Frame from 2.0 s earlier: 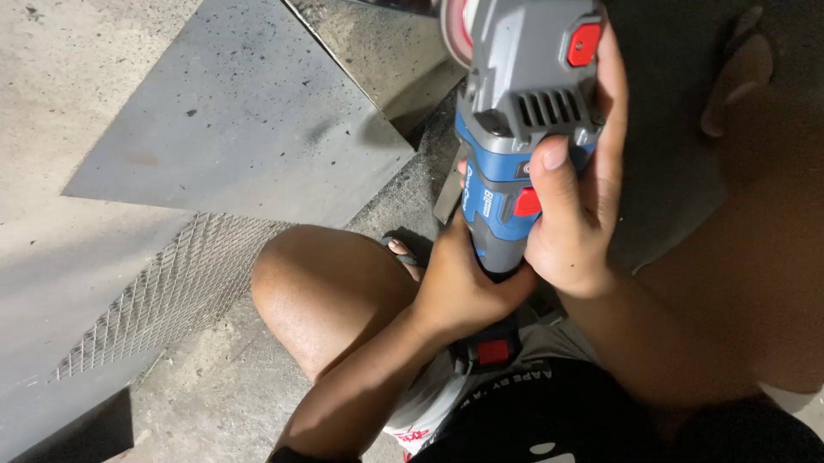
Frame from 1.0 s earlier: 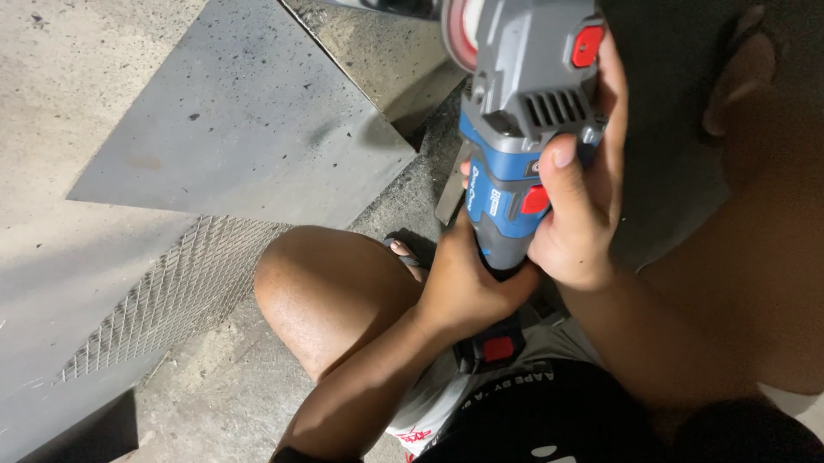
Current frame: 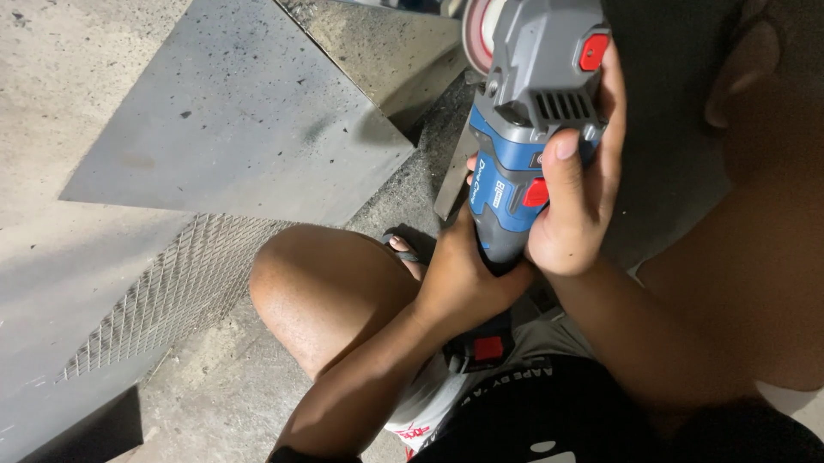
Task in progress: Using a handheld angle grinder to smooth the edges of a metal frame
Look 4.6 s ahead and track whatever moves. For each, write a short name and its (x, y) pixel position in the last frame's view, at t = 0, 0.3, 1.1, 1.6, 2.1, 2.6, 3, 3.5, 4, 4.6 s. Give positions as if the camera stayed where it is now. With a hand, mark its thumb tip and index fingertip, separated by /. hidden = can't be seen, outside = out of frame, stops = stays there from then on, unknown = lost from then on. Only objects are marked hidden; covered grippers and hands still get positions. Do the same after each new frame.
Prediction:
blue and grey cordless angle grinder: (521, 157) (513, 163) (523, 159) (516, 163) (513, 165) (526, 155) (505, 161) (519, 156) (511, 159) (498, 162)
right hand: (557, 142)/(604, 47) (541, 148)/(592, 34) (555, 144)/(598, 44) (545, 148)/(592, 38) (541, 146)/(587, 24) (566, 140)/(592, 41) (534, 147)/(579, 19) (549, 146)/(594, 33) (537, 143)/(585, 18) (522, 149)/outside

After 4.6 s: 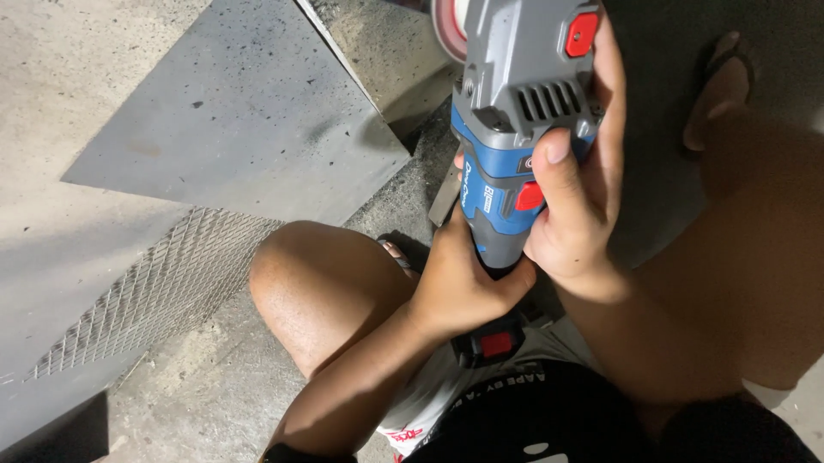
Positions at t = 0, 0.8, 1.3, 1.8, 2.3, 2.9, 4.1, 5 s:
blue and grey cordless angle grinder: (509, 162) (519, 156) (535, 154) (526, 152) (531, 150) (531, 148) (519, 161) (521, 159)
right hand: (536, 146)/(587, 18) (550, 138)/(600, 17) (579, 140)/(615, 42) (562, 135)/(607, 31) (576, 131)/(601, 32) (572, 126)/(606, 45) (556, 139)/(599, 46) (559, 141)/(599, 42)

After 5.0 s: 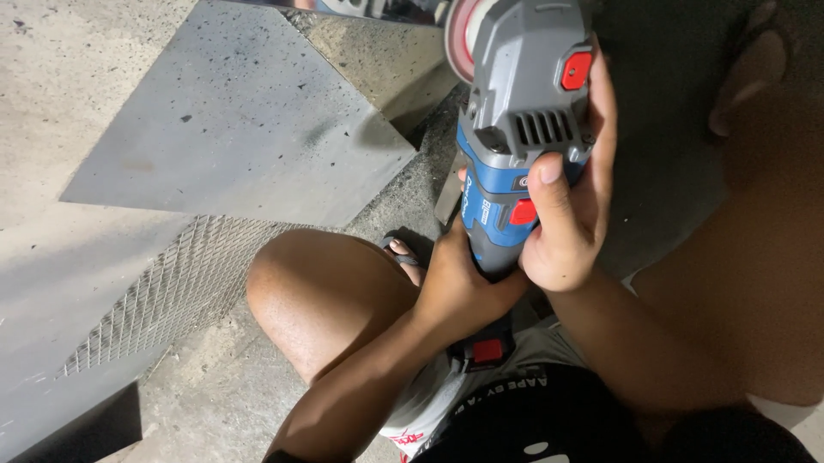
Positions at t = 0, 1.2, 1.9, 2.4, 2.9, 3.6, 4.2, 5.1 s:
blue and grey cordless angle grinder: (507, 177) (513, 172) (511, 172) (518, 173) (495, 181) (493, 187) (500, 185) (495, 180)
right hand: (539, 169)/(586, 55) (544, 161)/(590, 62) (544, 161)/(597, 45) (547, 164)/(597, 45) (522, 172)/(576, 27) (522, 176)/(581, 39) (524, 176)/(578, 40) (517, 167)/(565, 37)

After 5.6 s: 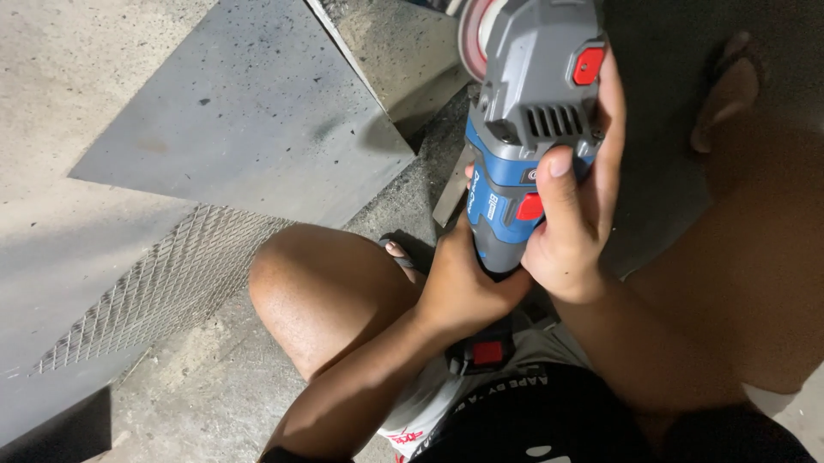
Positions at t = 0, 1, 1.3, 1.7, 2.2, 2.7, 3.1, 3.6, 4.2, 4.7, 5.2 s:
blue and grey cordless angle grinder: (516, 172) (492, 178) (490, 181) (500, 181) (508, 177) (520, 167) (483, 189) (499, 182) (470, 197) (475, 196) (495, 189)
left hand: (527, 270)/(502, 214) (520, 265)/(498, 198) (523, 263)/(497, 209) (525, 268)/(499, 211) (526, 271)/(502, 210) (529, 269)/(505, 215) (519, 271)/(492, 208) (517, 293)/(495, 222) (513, 284)/(490, 215) (515, 290)/(489, 218) (516, 300)/(495, 229)
right hand: (549, 157)/(594, 50) (523, 162)/(580, 30) (525, 168)/(574, 35) (531, 166)/(590, 31) (538, 163)/(584, 44) (550, 153)/(594, 53) (505, 179)/(570, 19) (521, 169)/(587, 20) (489, 191)/(547, 23) (489, 187)/(551, 29) (517, 176)/(573, 27)

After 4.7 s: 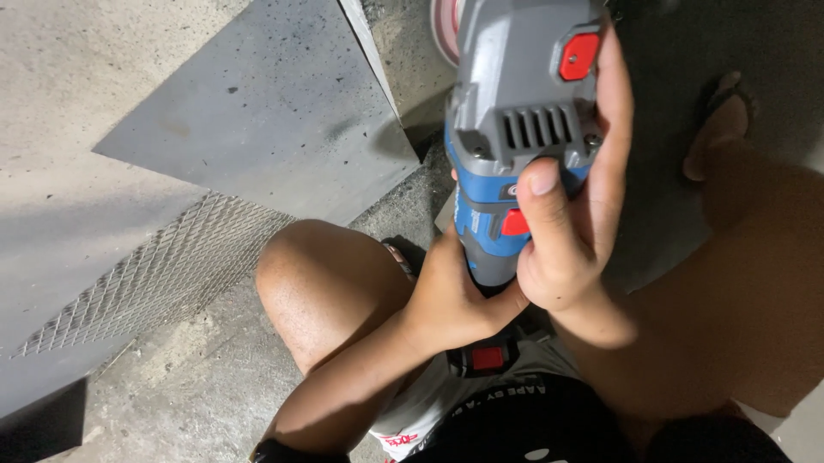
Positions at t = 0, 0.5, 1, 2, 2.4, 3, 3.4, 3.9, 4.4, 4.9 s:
blue and grey cordless angle grinder: (505, 186) (522, 182) (496, 184) (493, 185) (493, 197) (492, 189) (530, 177) (532, 178) (525, 180) (517, 183)
left hand: (530, 282)/(510, 211) (528, 293)/(512, 224) (516, 293)/(504, 205) (507, 293)/(495, 206) (506, 298)/(496, 218) (508, 292)/(500, 209) (526, 297)/(525, 227) (529, 290)/(525, 219) (536, 290)/(518, 220) (535, 282)/(515, 212)
right hand: (529, 172)/(599, 33) (555, 164)/(612, 35) (519, 169)/(597, 10) (517, 167)/outside (518, 188)/outside (516, 176)/outside (564, 160)/(609, 45) (568, 163)/(616, 48) (556, 167)/(608, 58) (544, 167)/(606, 50)

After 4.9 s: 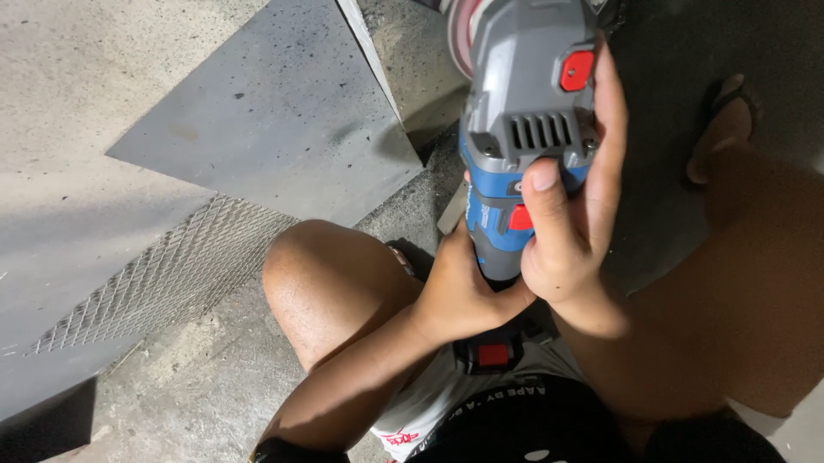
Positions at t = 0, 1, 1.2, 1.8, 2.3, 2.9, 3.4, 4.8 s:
blue and grey cordless angle grinder: (512, 184) (517, 176) (501, 181) (480, 187) (528, 169) (529, 166) (537, 163) (539, 162)
left hand: (532, 282)/(512, 213) (528, 282)/(510, 222) (526, 275)/(506, 209) (510, 274)/(491, 208) (527, 278)/(515, 222) (527, 275)/(512, 216) (529, 278)/(520, 216) (529, 269)/(519, 212)
right hand: (536, 167)/(594, 55) (542, 163)/(593, 65) (521, 168)/(582, 48) (492, 176)/(559, 21) (560, 155)/(603, 62) (563, 153)/(605, 65) (569, 148)/(610, 63) (576, 146)/(611, 72)

